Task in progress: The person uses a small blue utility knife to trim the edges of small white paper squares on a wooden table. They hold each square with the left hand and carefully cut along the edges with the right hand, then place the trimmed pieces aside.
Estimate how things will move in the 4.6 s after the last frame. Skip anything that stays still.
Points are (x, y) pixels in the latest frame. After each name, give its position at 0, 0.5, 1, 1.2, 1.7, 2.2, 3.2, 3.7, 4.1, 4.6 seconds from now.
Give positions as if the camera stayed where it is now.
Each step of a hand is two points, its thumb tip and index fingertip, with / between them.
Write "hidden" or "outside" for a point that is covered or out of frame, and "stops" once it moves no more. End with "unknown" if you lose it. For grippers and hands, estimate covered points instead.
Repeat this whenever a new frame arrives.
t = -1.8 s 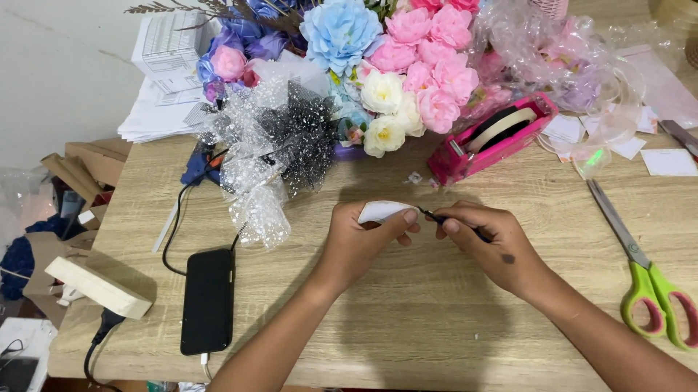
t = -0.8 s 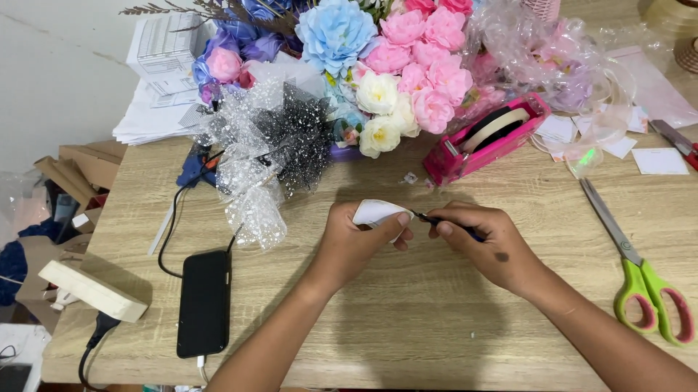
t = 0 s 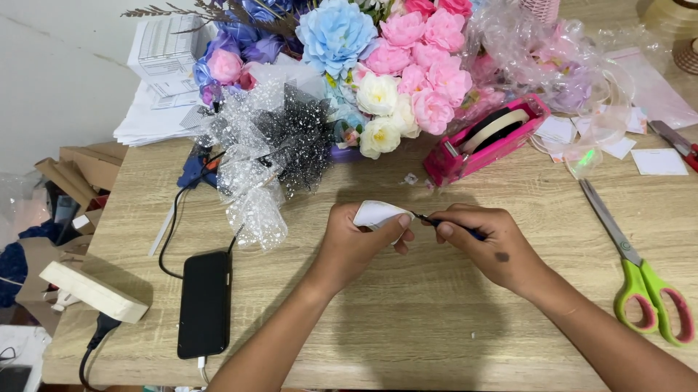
small white paper card: (380, 215) (379, 214) (380, 214) (380, 214) (380, 214) (380, 215) (381, 215) (383, 214) (397, 227) (396, 227)
left hand: (412, 220)/(411, 229) (412, 219)/(411, 228) (413, 219)/(412, 229) (413, 219)/(412, 228) (413, 218)/(414, 226) (411, 218)/(412, 228) (414, 218)/(415, 226) (405, 209)/(408, 210) (416, 224)/(412, 210) (416, 221)/(413, 205)
right hand: (443, 223)/(421, 217) (441, 223)/(419, 215) (441, 223)/(421, 218) (441, 223)/(420, 219) (441, 222)/(421, 218) (440, 220)/(421, 217) (442, 222)/(424, 222) (457, 206)/(432, 222) (449, 217)/(426, 216) (444, 218)/(422, 214)

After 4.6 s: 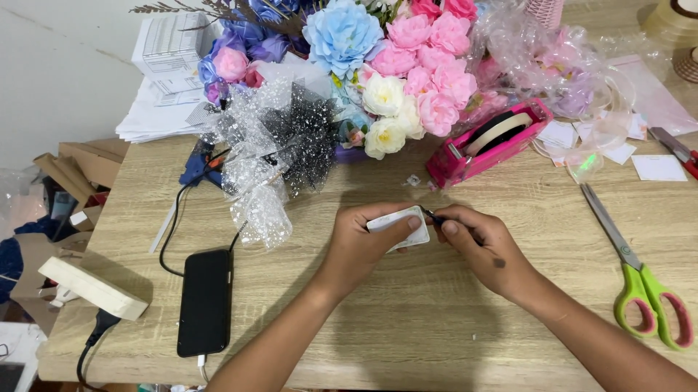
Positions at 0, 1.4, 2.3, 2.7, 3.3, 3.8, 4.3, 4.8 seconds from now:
small blue-handled cutter: (442, 221) (441, 221) (444, 220) (453, 222) (478, 204) (485, 200) (491, 197) (470, 209)
small white paper card: (400, 228) (399, 227) (398, 226) (401, 225) (425, 223) (434, 215) (422, 215) (418, 209)
left hand: (421, 221)/(418, 205) (421, 221)/(418, 202) (420, 220)/(418, 201) (419, 222)/(418, 204) (429, 236)/(430, 203) (424, 231)/(429, 193) (412, 230)/(418, 200) (412, 224)/(412, 192)
right hand: (448, 219)/(425, 215) (448, 218)/(423, 222) (450, 218)/(428, 220) (445, 218)/(431, 218) (451, 219)/(459, 202) (457, 213)/(466, 192) (459, 211)/(464, 185) (443, 228)/(458, 194)

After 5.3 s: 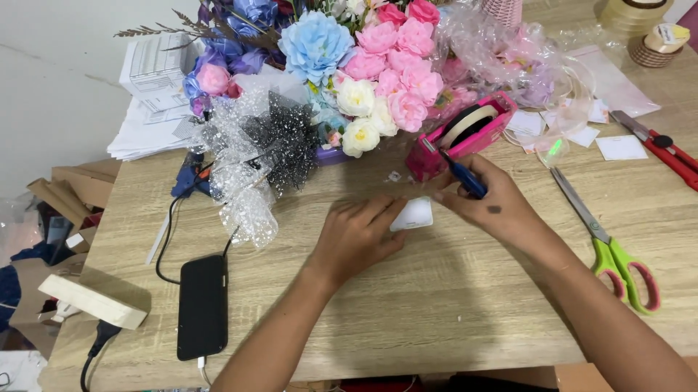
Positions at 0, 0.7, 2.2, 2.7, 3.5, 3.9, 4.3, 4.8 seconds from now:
small blue-handled cutter: (464, 176) (638, 130) (644, 140) (654, 141) (417, 199) (438, 194) (416, 208) (408, 204)
small white paper card: (412, 213) (568, 149) (577, 174) stops
small white paper card: (622, 148) hidden (622, 156) (630, 158) (398, 203) (394, 214) (365, 204) (368, 212)
left hand: (400, 226)/(404, 201) (412, 226)/(410, 215) (413, 225)/(415, 215) (414, 226)/(415, 214) (401, 207)/(404, 200) (404, 221)/(404, 210) (372, 191)/(366, 184) (378, 198)/(372, 194)
right hand: (435, 195)/(439, 175) (603, 148)/(613, 144) (602, 163)/(656, 154) (618, 165)/(657, 148) (395, 226)/(400, 173) (416, 212)/(415, 183) (396, 220)/(394, 199) (408, 202)/(391, 204)

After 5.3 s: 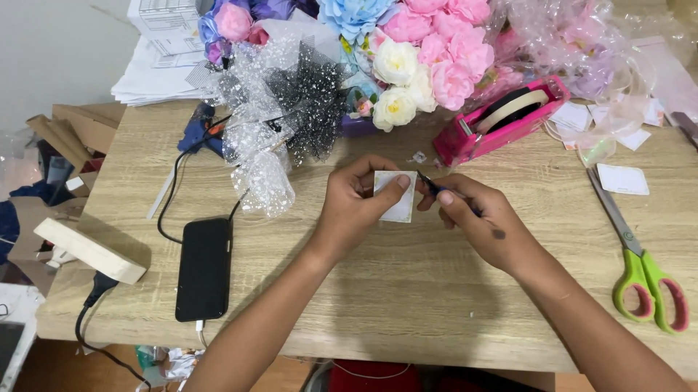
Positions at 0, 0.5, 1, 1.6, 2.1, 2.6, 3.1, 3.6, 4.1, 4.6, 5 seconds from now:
small white paper card: (395, 196) (394, 198) (394, 199) (393, 199) (394, 198) (393, 198) (394, 198) (385, 185) stops
left hand: (408, 180)/(403, 175) (407, 181)/(404, 177) (407, 180)/(403, 177) (405, 182)/(404, 177) (404, 184)/(403, 177) (404, 182)/(403, 177) (406, 184)/(404, 179) (406, 185)/(415, 178) (408, 184)/(416, 185) (411, 183)/(415, 196) (409, 180)/(414, 195)
right hand: (439, 191)/(421, 192) (436, 191)/(422, 187) (436, 191)/(423, 188) (439, 193)/(426, 191) (437, 193)/(425, 191) (438, 192)/(424, 189) (443, 183)/(440, 214) (439, 199)/(419, 192) (445, 201)/(425, 194) stops

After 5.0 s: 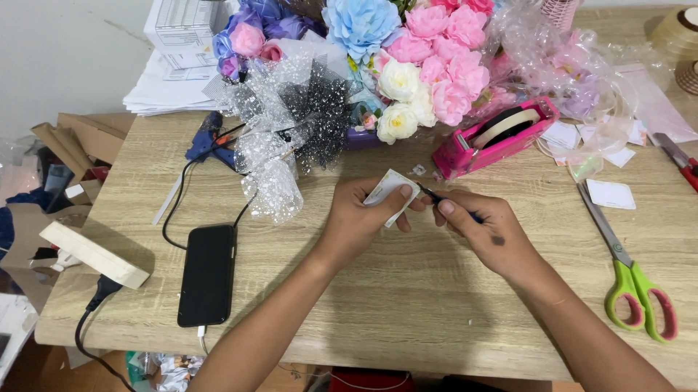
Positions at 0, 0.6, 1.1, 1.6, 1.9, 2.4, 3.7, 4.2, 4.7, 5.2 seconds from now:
small white paper card: (392, 195) (391, 193) (391, 194) (391, 194) (392, 195) (405, 211) stops
left hand: (413, 188)/(417, 203) (410, 189)/(417, 197) (410, 189)/(419, 193) (409, 188)/(417, 192) (415, 187)/(420, 198) (421, 195)/(414, 183) (424, 195)/(420, 179) stops
right hand: (446, 203)/(427, 202) (445, 202)/(427, 197) (443, 200)/(424, 215) (445, 201)/(429, 216) (447, 196)/(441, 230) (444, 196)/(420, 209) (442, 202)/(424, 202) (442, 202)/(423, 199) (443, 202)/(422, 199) (441, 198)/(421, 192)

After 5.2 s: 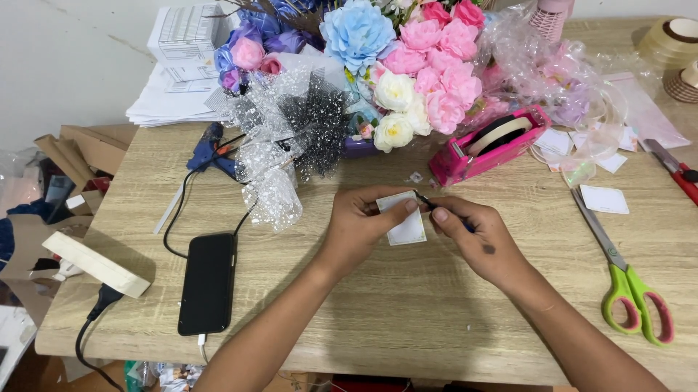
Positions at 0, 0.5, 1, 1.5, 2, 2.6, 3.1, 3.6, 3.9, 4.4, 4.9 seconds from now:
small blue-handled cutter: (437, 210) (437, 209) (439, 209) (440, 210) (457, 194) (461, 206) (452, 210) (439, 210) (435, 210) stops
small white paper card: (401, 218) (402, 218) (402, 218) (402, 219) (399, 216) (406, 213) (403, 208) (386, 199) (385, 197) stops
left hand: (420, 201)/(417, 186) (420, 202)/(417, 185) (419, 201)/(417, 185) (420, 202)/(417, 188) (416, 201)/(418, 188) (427, 226)/(422, 210) (435, 211)/(426, 214) (417, 200)/(409, 203) (414, 200)/(410, 202) stops
right hand: (437, 205)/(417, 199) (437, 206)/(419, 202) (438, 205)/(419, 199) (435, 207)/(417, 198) (459, 192)/(439, 202) (433, 217)/(439, 197) (429, 217)/(432, 201) (441, 212)/(417, 210) (438, 215)/(415, 211) (437, 210)/(411, 209) (437, 212)/(414, 204)

